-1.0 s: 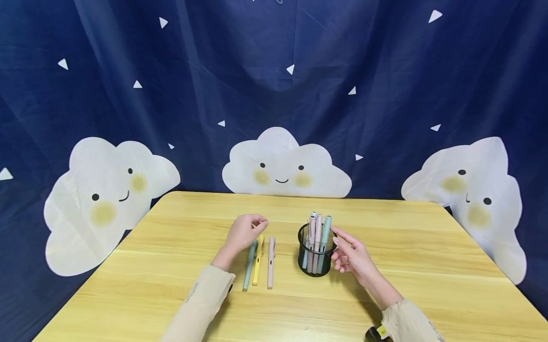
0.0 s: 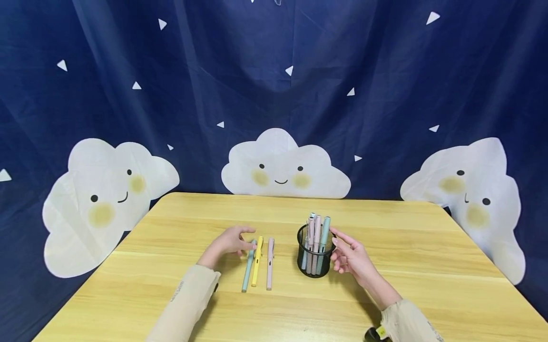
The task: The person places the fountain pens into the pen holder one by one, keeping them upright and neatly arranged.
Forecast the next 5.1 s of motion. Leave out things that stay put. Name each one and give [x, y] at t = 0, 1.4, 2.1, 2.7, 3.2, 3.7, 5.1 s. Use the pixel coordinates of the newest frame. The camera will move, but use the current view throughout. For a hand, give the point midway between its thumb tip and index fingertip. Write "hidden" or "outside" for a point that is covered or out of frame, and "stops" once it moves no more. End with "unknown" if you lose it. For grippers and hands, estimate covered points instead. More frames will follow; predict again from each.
mint green fountain pen: [249, 266] [249, 266] [248, 265] [247, 265] [245, 265] [246, 263] [258, 249]
left hand: [254, 240] [250, 251] [253, 253] [251, 255] [250, 255] [251, 251] [262, 236]

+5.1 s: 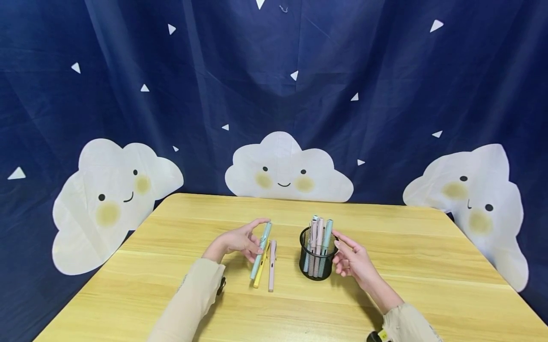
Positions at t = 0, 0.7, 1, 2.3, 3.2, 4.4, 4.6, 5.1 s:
mint green fountain pen: [261, 250] [270, 245] [273, 244] [288, 236] [298, 222] [305, 225] [306, 232] [307, 238]
left hand: [265, 237] [273, 231] [276, 231] [291, 220] [294, 203] [305, 211] [307, 215] [307, 220]

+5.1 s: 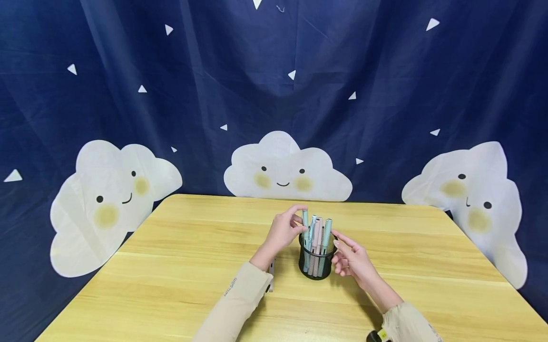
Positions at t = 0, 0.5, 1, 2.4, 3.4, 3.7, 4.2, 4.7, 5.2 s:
left hand: [306, 219] [307, 222] [301, 218] [278, 228] [266, 240] [265, 245] [265, 250] stops

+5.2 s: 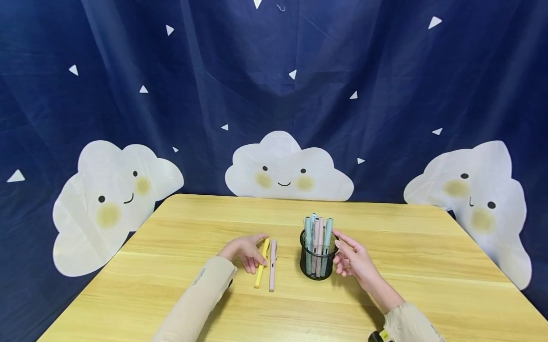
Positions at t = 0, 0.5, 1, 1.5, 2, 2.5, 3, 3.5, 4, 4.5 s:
yellow fountain pen: [262, 263] [261, 263] [259, 262] [261, 256] [266, 251] [273, 248] [280, 246] [287, 241] [293, 237] [300, 235]
left hand: [266, 251] [266, 252] [264, 251] [265, 245] [271, 237] [277, 234] [282, 231] [289, 223] [295, 220] [303, 222]

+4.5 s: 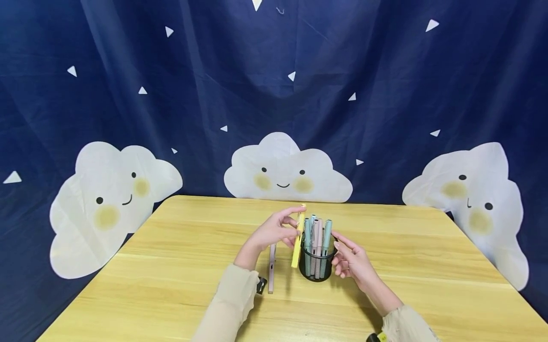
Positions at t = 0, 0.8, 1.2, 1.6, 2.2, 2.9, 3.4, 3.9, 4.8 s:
yellow fountain pen: [299, 236] [309, 227] [309, 221] [310, 228] [309, 237] [310, 245] [310, 249] stops
left hand: [302, 222] [312, 217] [310, 210] [309, 213] [311, 220] [310, 228] [310, 229] [305, 224] [295, 223]

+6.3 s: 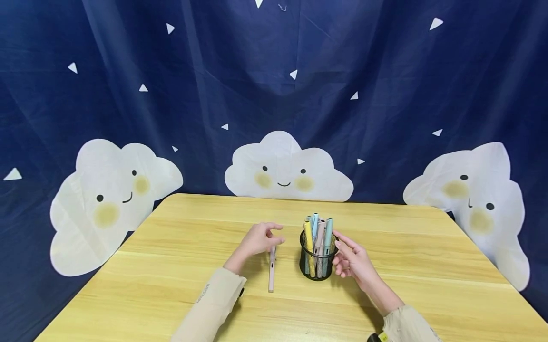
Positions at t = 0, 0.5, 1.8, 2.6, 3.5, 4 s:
left hand: [282, 235] [274, 238] [271, 249] stops

